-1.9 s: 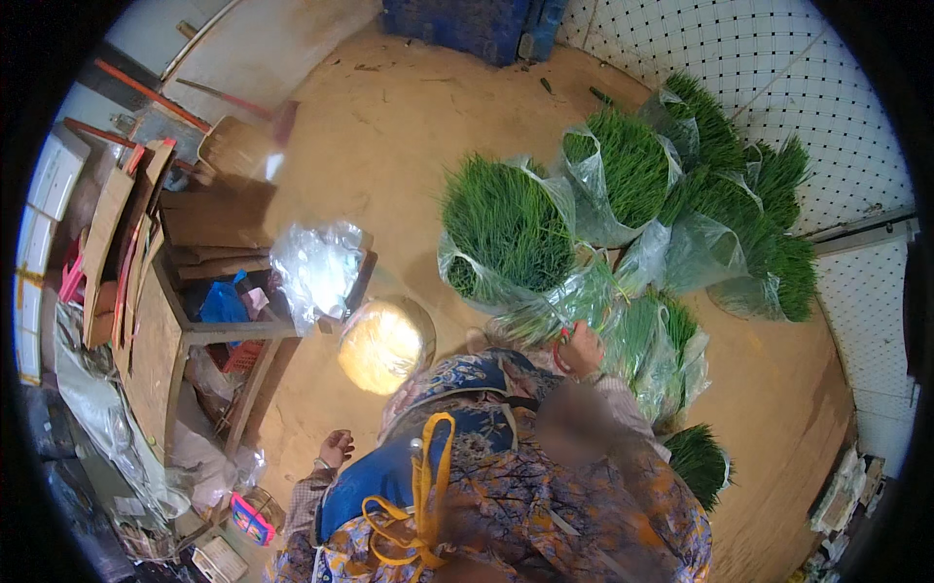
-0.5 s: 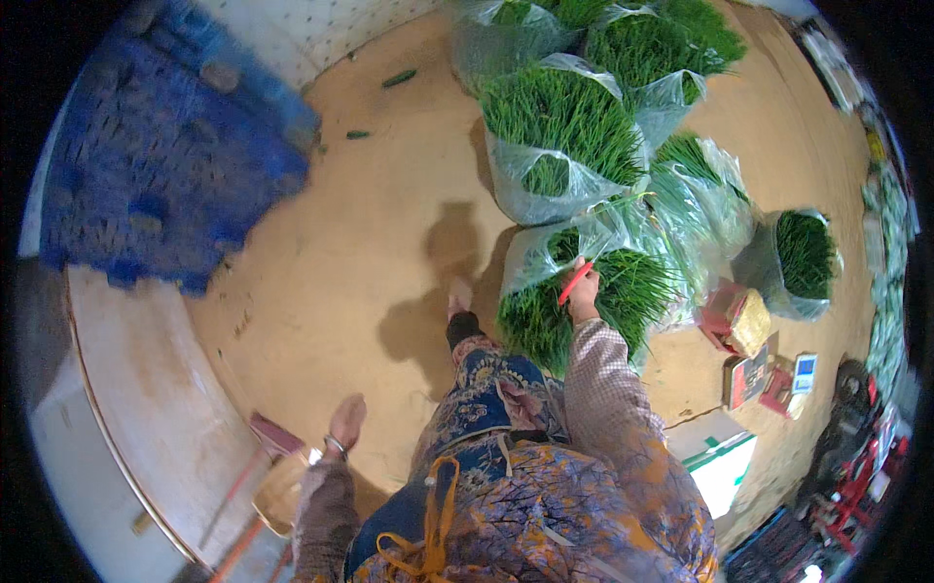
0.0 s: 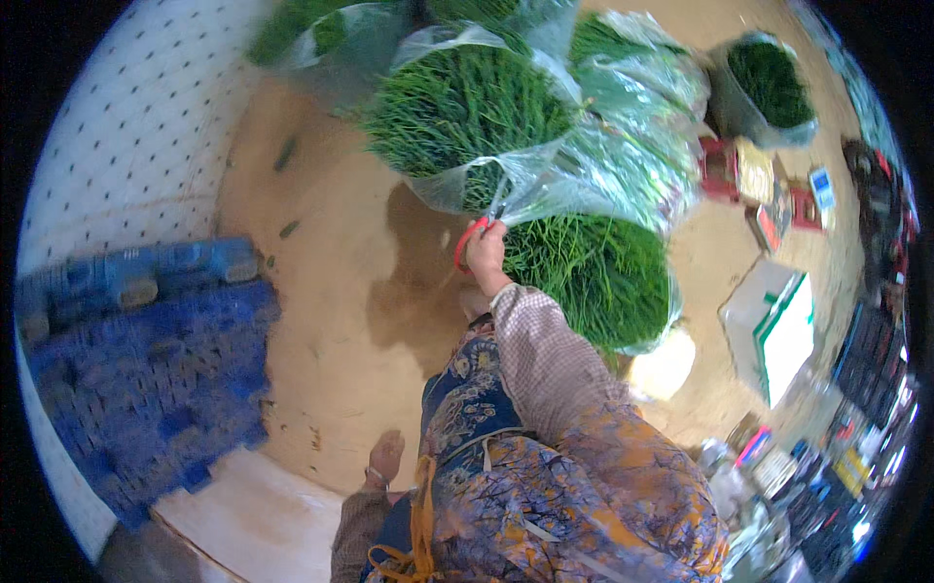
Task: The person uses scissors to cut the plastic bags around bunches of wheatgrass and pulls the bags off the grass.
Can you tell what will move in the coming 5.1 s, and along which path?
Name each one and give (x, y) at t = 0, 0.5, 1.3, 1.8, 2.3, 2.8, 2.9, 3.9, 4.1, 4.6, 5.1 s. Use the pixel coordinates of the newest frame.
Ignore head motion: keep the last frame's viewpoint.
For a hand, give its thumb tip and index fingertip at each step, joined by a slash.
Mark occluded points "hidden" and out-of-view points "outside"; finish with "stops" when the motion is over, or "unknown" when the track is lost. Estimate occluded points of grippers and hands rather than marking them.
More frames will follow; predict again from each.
red-handled scissors: (486, 222) (608, 322) (589, 278) (590, 238) (584, 251) (575, 273) (580, 287) (567, 330) (550, 345) (540, 304) (536, 295)
clear plastic bag of wheatgrass: (591, 277) (591, 277) (594, 262) (595, 259) (587, 266) (590, 264) (589, 262) (588, 262) (586, 258) (590, 257) (595, 261)
left hand: (400, 441)/(398, 435) (525, 322)/(538, 302) (535, 220)/(545, 210) (548, 190)/(551, 175) (546, 181)/(542, 181) (519, 216)/(519, 212) (517, 201)/(518, 201) (494, 282)/(494, 276) (494, 256)/(498, 251) stops
right hand: (475, 223)/(489, 222) (594, 335)/(615, 319) (580, 288)/(597, 285) (587, 250)/(604, 242) (576, 261)/(596, 249) (565, 279)/(587, 271) (567, 297)/(590, 285) (549, 337)/(576, 327) (540, 356)/(564, 340) (535, 312)/(550, 300) (528, 305)/(549, 296)

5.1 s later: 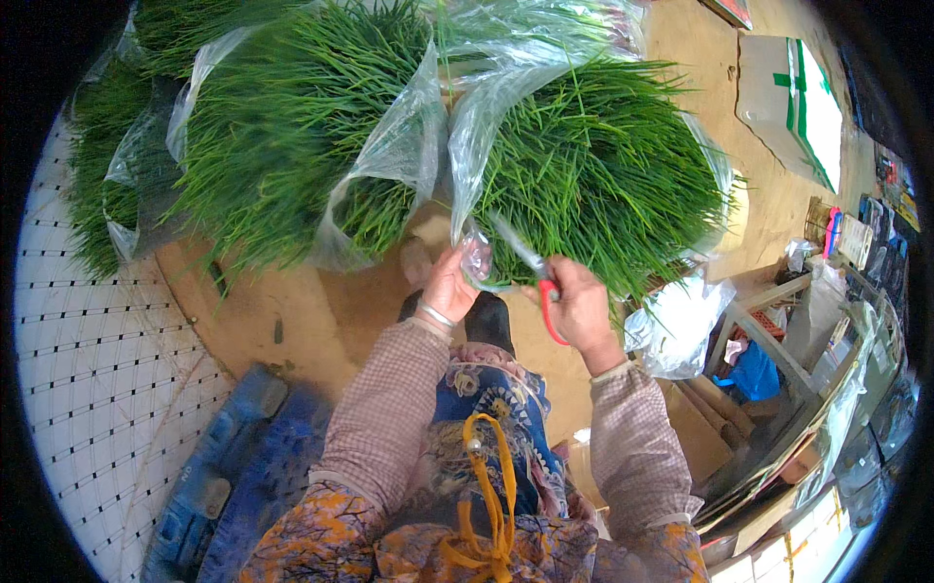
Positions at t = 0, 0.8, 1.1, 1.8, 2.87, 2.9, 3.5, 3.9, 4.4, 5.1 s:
red-handled scissors: (541, 273) (567, 323) (571, 302) (609, 229) (657, 217) (655, 210) (668, 222) (690, 260) (707, 211) (662, 329)
left hand: (459, 244)/(471, 238) (460, 249)/(471, 243) (461, 245)/(470, 242) (425, 313)/(428, 316) (421, 408)/(415, 387) (421, 408)/(416, 387) (422, 407)/(417, 385) (417, 407)/(412, 387) (413, 404)/(409, 385) (426, 399)/(421, 377)
right hand: (539, 290)/(558, 264) (556, 332)/(575, 316) (558, 315)/(591, 295) (585, 238)/(616, 234) (637, 228)/(668, 222) (635, 221)/(667, 213) (646, 223)/(671, 233) (675, 257)/(693, 258) (688, 211)/(708, 215) (647, 335)/(676, 314)

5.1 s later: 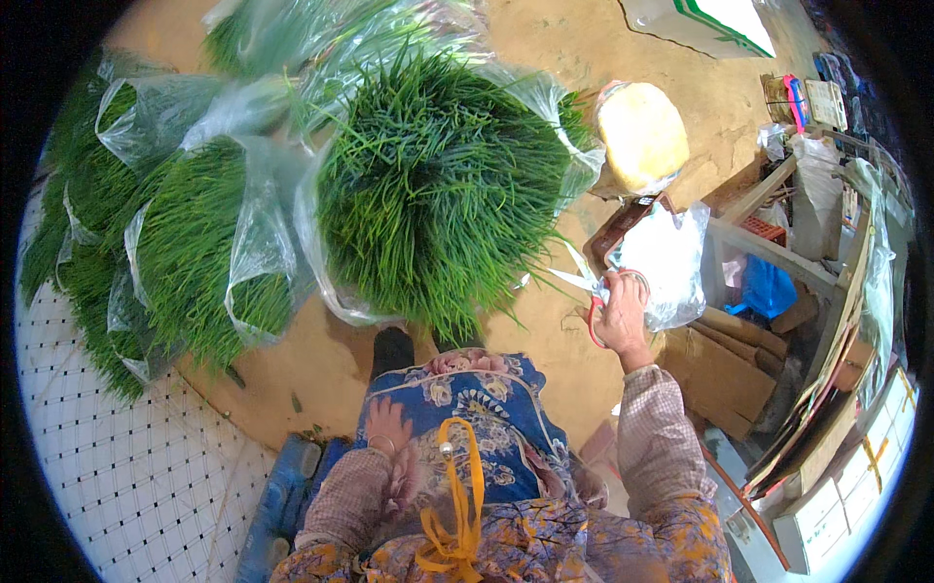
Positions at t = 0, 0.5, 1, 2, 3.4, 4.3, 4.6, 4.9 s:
red-handled scissors: (598, 290) (588, 293) (558, 282) (537, 349) (492, 354) (494, 314) (572, 325) (596, 258)
left hand: (408, 424)/(398, 406) (395, 425)/(388, 408) (422, 434)/(414, 419) (439, 442)/(429, 427) stops
right hand: (585, 302)/(607, 269) (584, 303)/(595, 281) (560, 289)/(567, 274) (543, 338)/(518, 360) (507, 342)/(476, 363) (485, 329)/(502, 317) (566, 328)/(561, 322) (570, 279)/(604, 254)

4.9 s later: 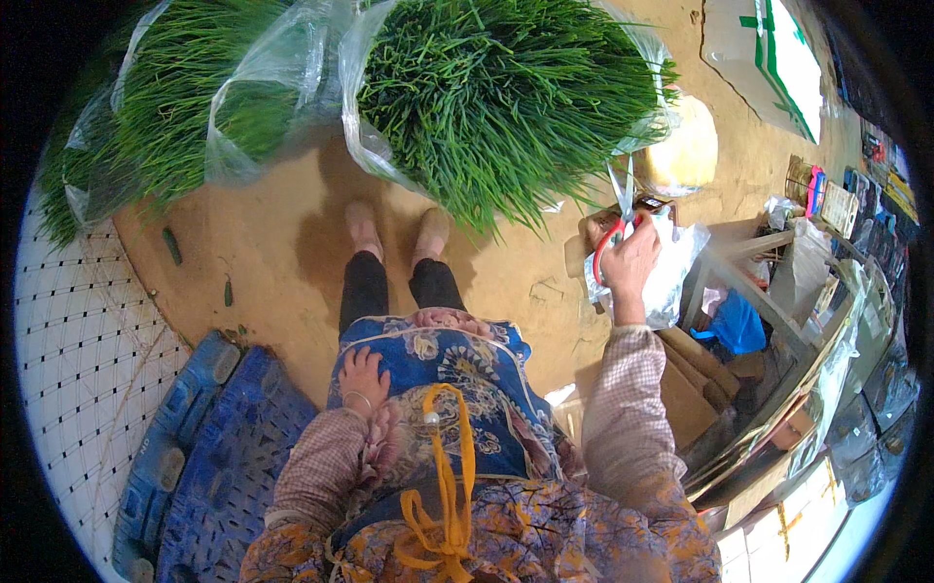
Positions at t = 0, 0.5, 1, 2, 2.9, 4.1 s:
red-handled scissors: (626, 217) (625, 234) (593, 152) (263, 98) (304, 117) (308, 20)
left hand: (386, 376)/(378, 358) (385, 375)/(377, 357) (382, 375)/(371, 358) (308, 360)/(306, 355) (256, 342)/(252, 323) (204, 317)/(202, 292)
right hand: (594, 228)/(635, 216) (603, 240)/(632, 231) (574, 156)/(601, 150) (275, 110)/(270, 79) (293, 142)/(315, 99) (282, 49)/(323, 9)

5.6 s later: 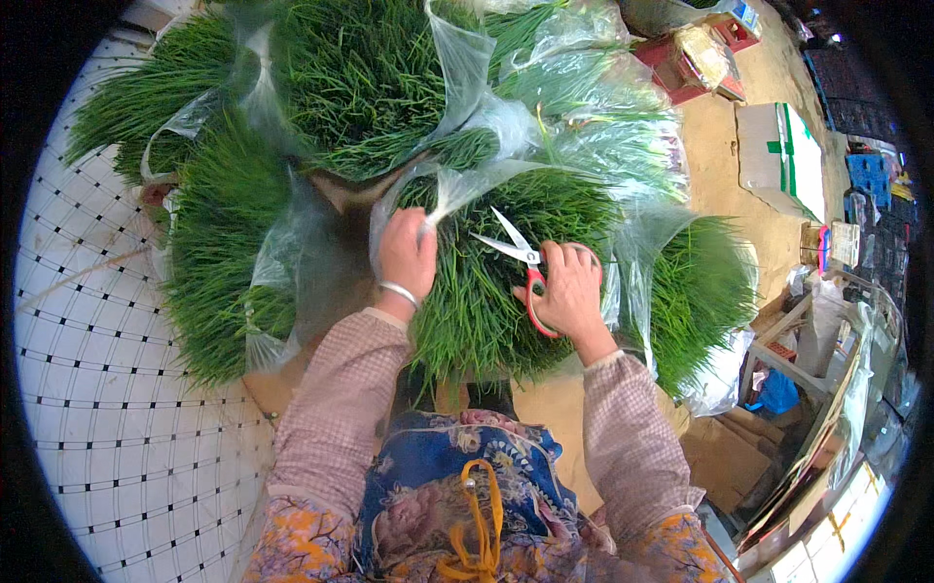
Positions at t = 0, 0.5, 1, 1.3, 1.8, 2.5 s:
red-handled scissors: (531, 258) (539, 251) (498, 217) (533, 239) (564, 254) (511, 284)
left hand: (431, 229)/(423, 217) (445, 175)/(450, 160) (438, 171)/(431, 174) (409, 194)/(406, 191) (398, 279)/(385, 267) (398, 276)/(387, 269)
right hand: (524, 285)/(550, 249) (534, 276)/(554, 245) (504, 244)/(517, 210) (533, 259)/(544, 231) (567, 271)/(570, 241) (523, 290)/(516, 267)

